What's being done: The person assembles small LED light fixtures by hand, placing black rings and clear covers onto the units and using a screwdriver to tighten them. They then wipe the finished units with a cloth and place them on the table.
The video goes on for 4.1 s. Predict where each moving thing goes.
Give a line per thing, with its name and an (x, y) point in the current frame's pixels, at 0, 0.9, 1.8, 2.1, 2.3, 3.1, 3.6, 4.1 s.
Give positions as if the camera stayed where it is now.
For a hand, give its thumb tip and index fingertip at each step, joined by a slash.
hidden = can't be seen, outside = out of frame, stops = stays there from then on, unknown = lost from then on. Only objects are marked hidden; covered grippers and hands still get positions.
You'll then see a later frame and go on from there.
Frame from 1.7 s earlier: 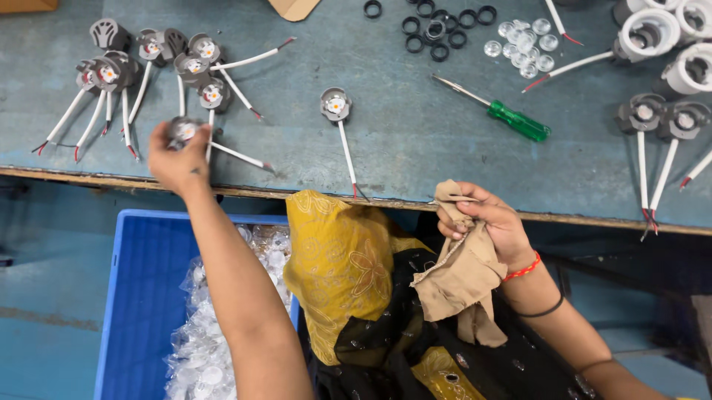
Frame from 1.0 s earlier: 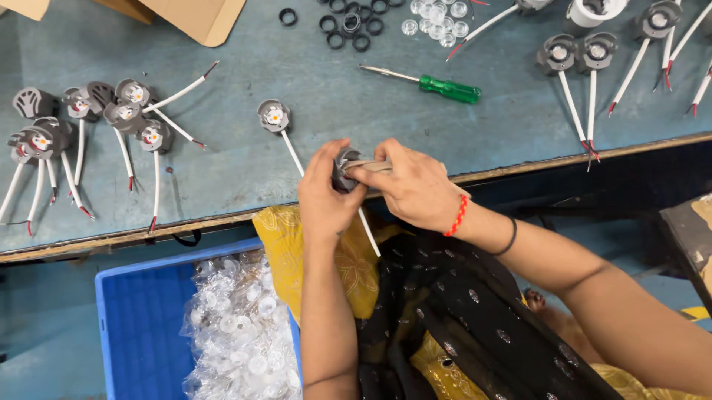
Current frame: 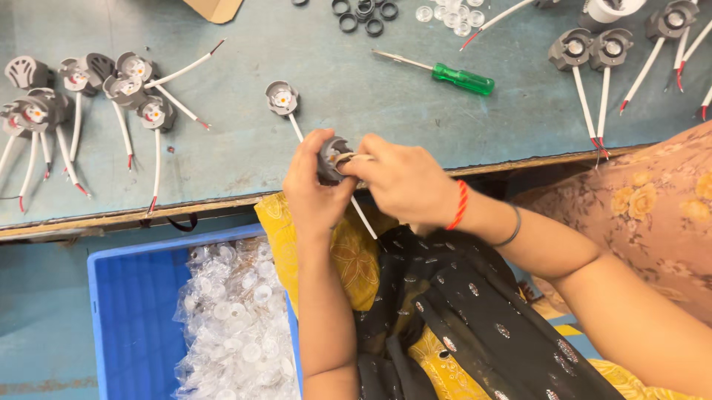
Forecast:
beige wiping cloth: (358, 160) (410, 164) (402, 157) (336, 100) (329, 105) (321, 111) (417, 158) (421, 171)
grey LED unit with white cable: (335, 160) (244, 110) stops
grey LED unit with white cable: (123, 88) (113, 88) (244, 112) (289, 107) (297, 105) (306, 109) (216, 149) (276, 124)
left hand: (350, 164)/(325, 129) (140, 84)/(99, 92) (197, 80)/(255, 62) (248, 79)/(302, 79) (256, 79)/(305, 82) (270, 79)/(317, 86) (198, 123)/(185, 134) (190, 120)/(172, 99)
right hand: (368, 177)/(345, 167) (410, 135)/(394, 123) (403, 108)/(385, 81) (358, 122)/(318, 110) (336, 124)/(304, 112) (343, 123)/(324, 128) (424, 111)/(410, 103) (433, 122)/(419, 114)

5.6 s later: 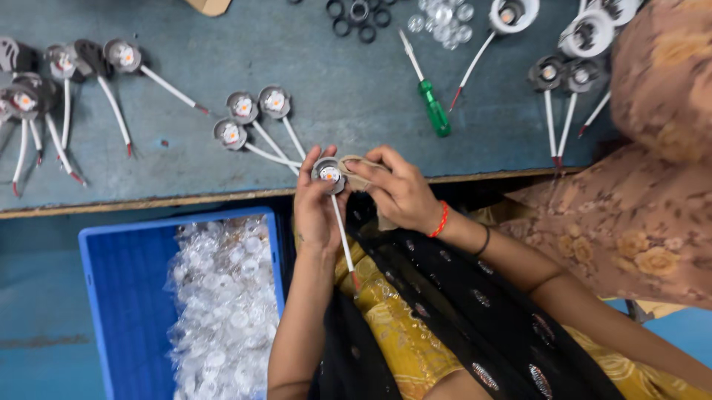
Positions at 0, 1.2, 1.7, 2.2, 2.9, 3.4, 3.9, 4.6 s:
beige wiping cloth: (362, 174) (332, 174) (408, 187) (398, 183) (390, 162) (386, 165) (404, 171) (360, 132)
grey LED unit with white cable: (328, 174) (311, 170) (233, 126) (229, 118) stops
grey LED unit with white cable: (123, 56) (123, 56) (123, 56) (156, 46) (192, 129) (238, 133) (325, 139) (343, 136)
left hand: (326, 177)/(316, 145) (282, 161)/(281, 144) (225, 120)/(208, 114) (174, 51)/(130, 35) (138, 137)/(174, 124) (202, 125)/(217, 124) (294, 126)/(305, 119) (313, 116)/(331, 122)
right hand: (370, 181)/(349, 161) (347, 194)/(323, 182) (398, 154)/(388, 140) (399, 156)/(383, 144) (388, 147)/(376, 134) (384, 150)/(372, 137) (393, 137)/(382, 116) (370, 156)/(345, 141)

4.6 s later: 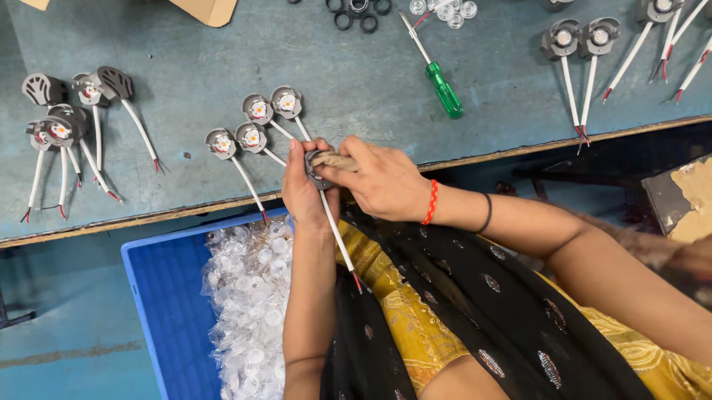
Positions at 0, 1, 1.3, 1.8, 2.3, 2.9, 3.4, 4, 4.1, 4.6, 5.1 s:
beige wiping cloth: (337, 163) (341, 195) (336, 186) (343, 195) (421, 175) (419, 172) (417, 170) (411, 160) (409, 161) (401, 152) (315, 179)
grey LED unit with white cable: (320, 168) (316, 173) (322, 180) (326, 188) (182, 110) (168, 84) stops
grey LED unit with white cable: (113, 83) (113, 83) (113, 83) (113, 83) (113, 83) (113, 83) (115, 94) (139, 100) (135, 107) (170, 213) (293, 181)
left hand: (292, 147)/(311, 149) (287, 153)/(309, 154) (292, 155)/(313, 157) (297, 160)/(315, 163) (172, 83)/(166, 82) (138, 72)/(129, 60) (150, 95)/(97, 80) (163, 99)/(131, 94) (152, 99)/(123, 99) (168, 204)/(166, 192) (263, 161)/(293, 156)
right hand: (350, 186)/(322, 175) (336, 196)/(315, 164) (343, 193)/(323, 177) (350, 197)/(330, 189) (408, 133)/(396, 117) (406, 133)/(395, 116) (406, 131)/(394, 116) (398, 113)/(389, 100) (397, 113)/(387, 101) (389, 109)/(380, 96) (340, 184)/(307, 174)

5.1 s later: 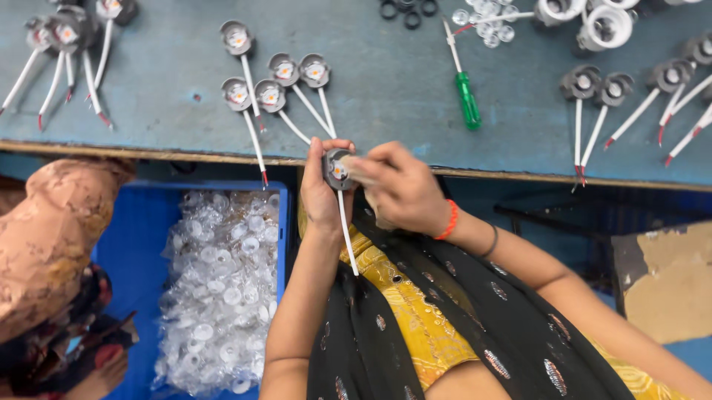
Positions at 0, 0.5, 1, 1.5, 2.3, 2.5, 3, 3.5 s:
beige wiping cloth: (362, 172) (369, 178) (370, 188) (447, 179) (446, 180) (445, 176) (407, 177) (318, 188)
grey LED unit with white cable: (339, 168) (358, 173) (366, 174) (229, 74) (237, 62) stops
left hand: (310, 143)/(341, 148) (329, 144)/(361, 151) (338, 146)/(365, 156) (189, 56)/(217, 60) (223, 55)/(209, 40) (285, 76)/(273, 53) (409, 160)/(405, 122) (274, 140)/(270, 126)
right hand: (381, 185)/(357, 165) (381, 192)/(360, 174) (382, 205)/(364, 187) (450, 140)/(445, 119) (449, 139)/(446, 123) (448, 134)/(445, 119) (420, 160)/(406, 144) (440, 141)/(440, 137)

